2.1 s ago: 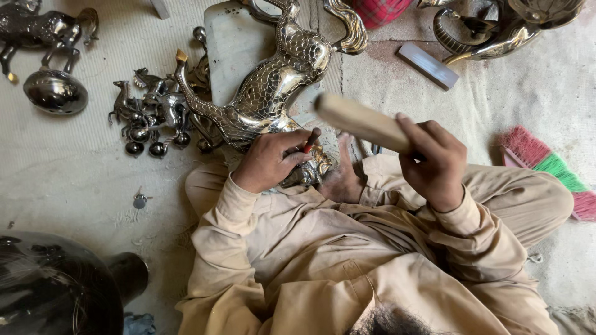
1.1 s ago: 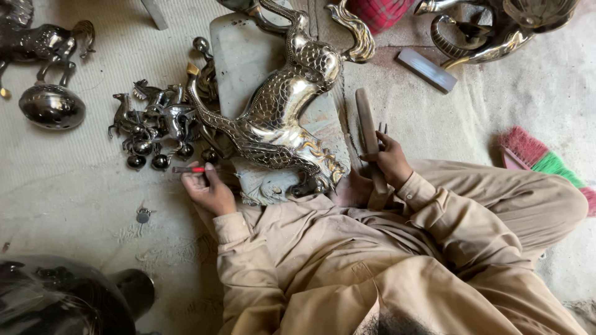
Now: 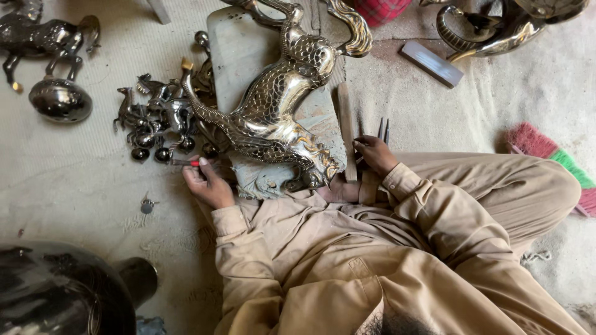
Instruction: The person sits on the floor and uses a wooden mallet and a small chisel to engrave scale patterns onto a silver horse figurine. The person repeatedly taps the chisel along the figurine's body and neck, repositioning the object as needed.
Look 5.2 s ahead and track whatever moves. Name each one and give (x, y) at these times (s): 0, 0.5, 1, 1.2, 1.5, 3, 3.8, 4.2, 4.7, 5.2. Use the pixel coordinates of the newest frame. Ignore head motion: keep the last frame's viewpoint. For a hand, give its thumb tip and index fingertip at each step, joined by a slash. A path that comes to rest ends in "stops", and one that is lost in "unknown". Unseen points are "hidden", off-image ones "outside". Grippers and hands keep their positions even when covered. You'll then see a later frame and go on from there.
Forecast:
large engraved silver horse figurine: (275, 96) (275, 96) (275, 96) (285, 94) (283, 93) (300, 80) (277, 115) (270, 114) (293, 106) (288, 121)
small chisel with red band: (193, 163) (188, 166) (185, 155) (182, 104) (188, 87) hidden hidden hidden (201, 131) (212, 151)
left hand: (201, 159)/(198, 157) (196, 162)/(196, 160) (180, 151)/(186, 145) (176, 102)/(186, 98) (175, 79)/(191, 84) (245, 41)/(251, 48) (200, 122)/(205, 90) (186, 125)/(190, 87) (193, 129)/(208, 126) (216, 155)/(227, 151)
right hand: (352, 140)/(351, 138) (358, 129)/(364, 115) (340, 158)/(345, 135) (335, 166)/(339, 147) (318, 182)/(334, 157) (338, 198)/(361, 169) (354, 182)/(354, 177) (366, 162)/(369, 148) (385, 46)/(373, 68) (356, 59)/(350, 63)

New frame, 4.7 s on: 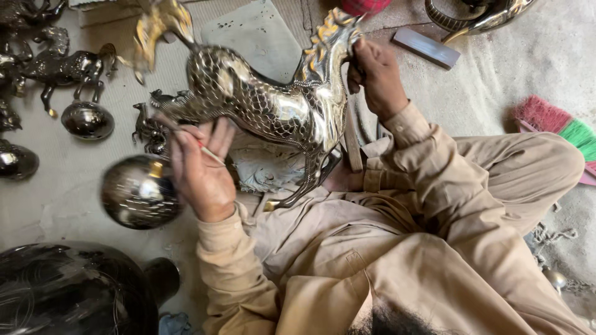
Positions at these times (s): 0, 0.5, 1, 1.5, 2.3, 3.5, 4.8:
large engraved silver horse figurine: (265, 107) (270, 123) (272, 121) (276, 105) (272, 82) (276, 72) (276, 72)
wooden stick mallet: (351, 135) (351, 135) (351, 135) (351, 135) (351, 135) (423, 103) (398, 113)
small chisel with red band: (189, 140) (208, 157) (191, 157) (173, 103) (184, 71) (341, 95) (342, 102)
left hand: (181, 138)/(196, 134) (212, 160)/(224, 156) (195, 152)/(195, 158) (182, 101)/(183, 111) (194, 67)/(190, 67) (340, 112)/(351, 78) (336, 114)/(351, 90)
right hand: (361, 37)/(354, 61) (337, 54)/(333, 59) (343, 77)/(348, 47) (353, 70)/(345, 55) (348, 80)/(349, 60) (390, 139)/(412, 106) (405, 151)/(420, 114)

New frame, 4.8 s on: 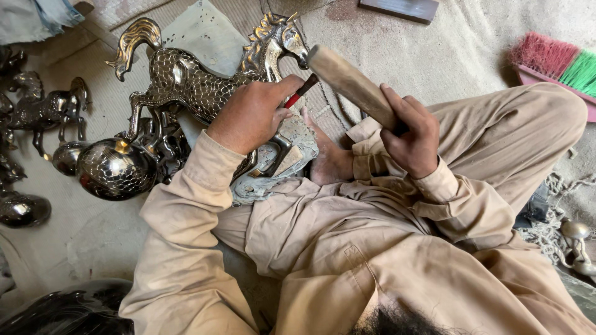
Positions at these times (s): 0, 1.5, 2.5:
small chisel with red band: (294, 99) (287, 105) (281, 111)
left hand: (293, 112)/(299, 84) (287, 118)/(291, 87) (282, 122)/(285, 94)

